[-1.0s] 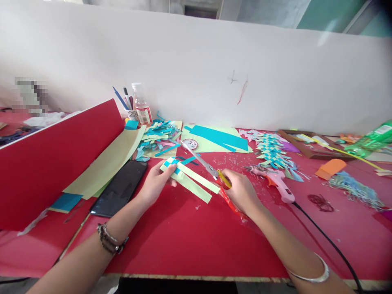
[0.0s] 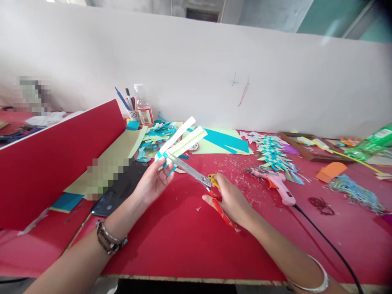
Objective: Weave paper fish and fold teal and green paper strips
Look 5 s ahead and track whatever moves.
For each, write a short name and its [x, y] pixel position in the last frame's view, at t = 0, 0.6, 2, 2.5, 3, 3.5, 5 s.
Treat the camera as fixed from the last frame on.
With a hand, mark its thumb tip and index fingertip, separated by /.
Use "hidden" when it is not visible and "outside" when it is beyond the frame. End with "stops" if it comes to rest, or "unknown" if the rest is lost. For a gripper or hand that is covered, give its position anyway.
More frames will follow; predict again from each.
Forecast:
scissors with red and yellow handles: [209, 184] [212, 181] [209, 181] [208, 182] [208, 184] [209, 184] [238, 167]
teal and green woven paper fish: [164, 158] [166, 161] [168, 165] [169, 166] [169, 167] [171, 166] [181, 168]
left hand: [165, 161]/[165, 160] [167, 163]/[167, 160] [176, 165]/[176, 164] [176, 165]/[175, 165] [176, 165]/[176, 165] [178, 165]/[176, 165] [167, 153]/[169, 137]
right hand: [208, 195]/[211, 184] [211, 191]/[214, 180] [206, 190]/[215, 182] [204, 192]/[216, 185] [203, 193]/[215, 188] [204, 194]/[216, 191] [231, 168]/[236, 176]

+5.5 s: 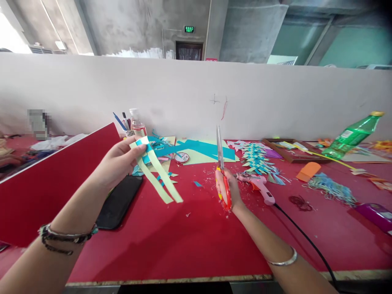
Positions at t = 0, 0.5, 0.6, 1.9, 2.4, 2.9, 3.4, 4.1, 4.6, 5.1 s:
scissors with red and yellow handles: [213, 176] [209, 179] [204, 182] [204, 192] [205, 192] [205, 191] [204, 187] [202, 192] [203, 194] [208, 182]
teal and green woven paper fish: [142, 146] [150, 163] [147, 165] [149, 166] [151, 164] [152, 163] [154, 161] [159, 162] [159, 162] hidden
left hand: [144, 146]/[148, 143] [152, 177]/[152, 172] [147, 179]/[148, 173] [158, 176]/[151, 183] unknown

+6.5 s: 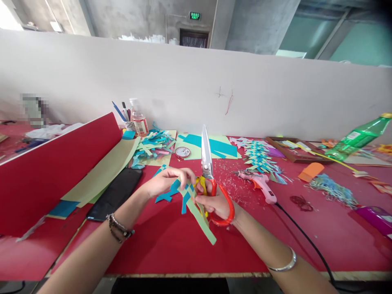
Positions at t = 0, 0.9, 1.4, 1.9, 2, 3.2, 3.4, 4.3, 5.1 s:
scissors with red and yellow handles: [208, 176] [211, 177] [206, 182] [205, 184] [205, 185] [206, 184] [206, 184] [207, 185] [210, 180]
teal and green woven paper fish: [187, 190] [166, 163] [159, 155] [159, 154] [160, 156] [163, 156] [163, 156] [162, 156] [159, 155]
left hand: [188, 182]/[183, 189] [166, 170]/[164, 177] [154, 160]/[154, 164] [153, 160]/[153, 163] [155, 161]/[155, 164] stops
right hand: [196, 197]/[203, 193] [205, 191]/[210, 187] [207, 194]/[216, 193] [207, 196]/[213, 193] [206, 197]/[211, 193] [208, 194]/[217, 193] [208, 195]/[217, 194] [208, 195]/[218, 196] [209, 190]/[221, 191]

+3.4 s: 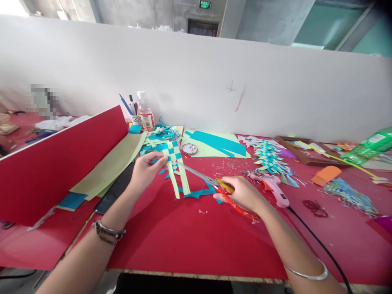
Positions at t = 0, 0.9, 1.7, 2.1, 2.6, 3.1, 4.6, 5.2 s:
scissors with red and yellow handles: [215, 183] [216, 184] [220, 179] [212, 183] [212, 185] [212, 186] [214, 187] [241, 188]
left hand: [167, 157]/[167, 161] [167, 159]/[166, 161] [165, 157]/[164, 159] [164, 156]/[163, 159] [165, 158]/[164, 161] [171, 160]/[168, 164] [169, 160]/[168, 163] [170, 162]/[169, 171]
right hand: [217, 195]/[227, 194] [217, 195]/[227, 196] [218, 189]/[231, 191] [214, 205]/[216, 189] [214, 204]/[213, 188] [214, 200]/[216, 194] [215, 198]/[222, 197] [241, 196]/[249, 199]

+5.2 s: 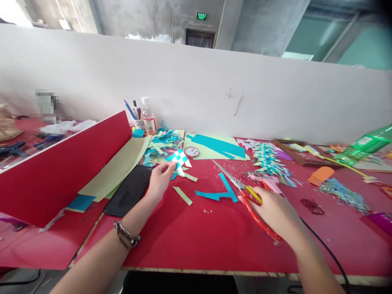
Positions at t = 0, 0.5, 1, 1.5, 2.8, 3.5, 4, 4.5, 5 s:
scissors with red and yellow handles: [243, 188] [249, 193] [254, 199] stops
teal and green woven paper fish: [179, 158] [198, 172] [203, 218] stops
bunch of paper strip offcuts: [217, 193] [217, 193] [217, 193] [226, 199] [186, 180] [165, 167] [172, 159] [171, 132] [162, 125]
short light green paper strip: [191, 177] [191, 177] [191, 177] [191, 177] hidden [186, 175] [189, 159] hidden hidden
left hand: [177, 163]/[175, 172] [192, 175]/[191, 180] [186, 211]/[187, 204] [179, 197]/[187, 189] [185, 178]/[188, 180] [171, 172]/[169, 181] [179, 168]/[175, 175] [170, 140]/[167, 149] [166, 128]/[161, 131]

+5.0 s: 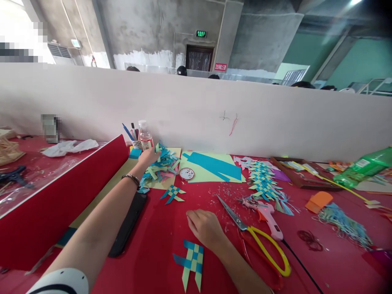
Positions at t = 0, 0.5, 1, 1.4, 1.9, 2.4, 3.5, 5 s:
teal and green woven paper fish: [173, 193] [173, 193] [173, 193] [173, 193] [173, 193] [173, 193] [173, 193] [179, 215]
teal and green woven paper fish: [194, 258] [194, 258] [194, 258] [195, 251] [189, 251] [187, 244] [190, 228] [188, 237]
left hand: [163, 152]/[157, 153] [166, 180]/[173, 171] [172, 222]/[179, 213] [192, 249]/[193, 236] [184, 246]/[182, 254] [176, 239]/[172, 253] [173, 205]/[178, 196] [178, 222]/[185, 217]
right hand: [192, 217]/[186, 216] [193, 214]/[189, 207] [191, 279]/[193, 239] [193, 257]/[188, 236] [188, 247]/[187, 248] [184, 239]/[185, 244] [195, 238]/[194, 252] [193, 240]/[183, 241]

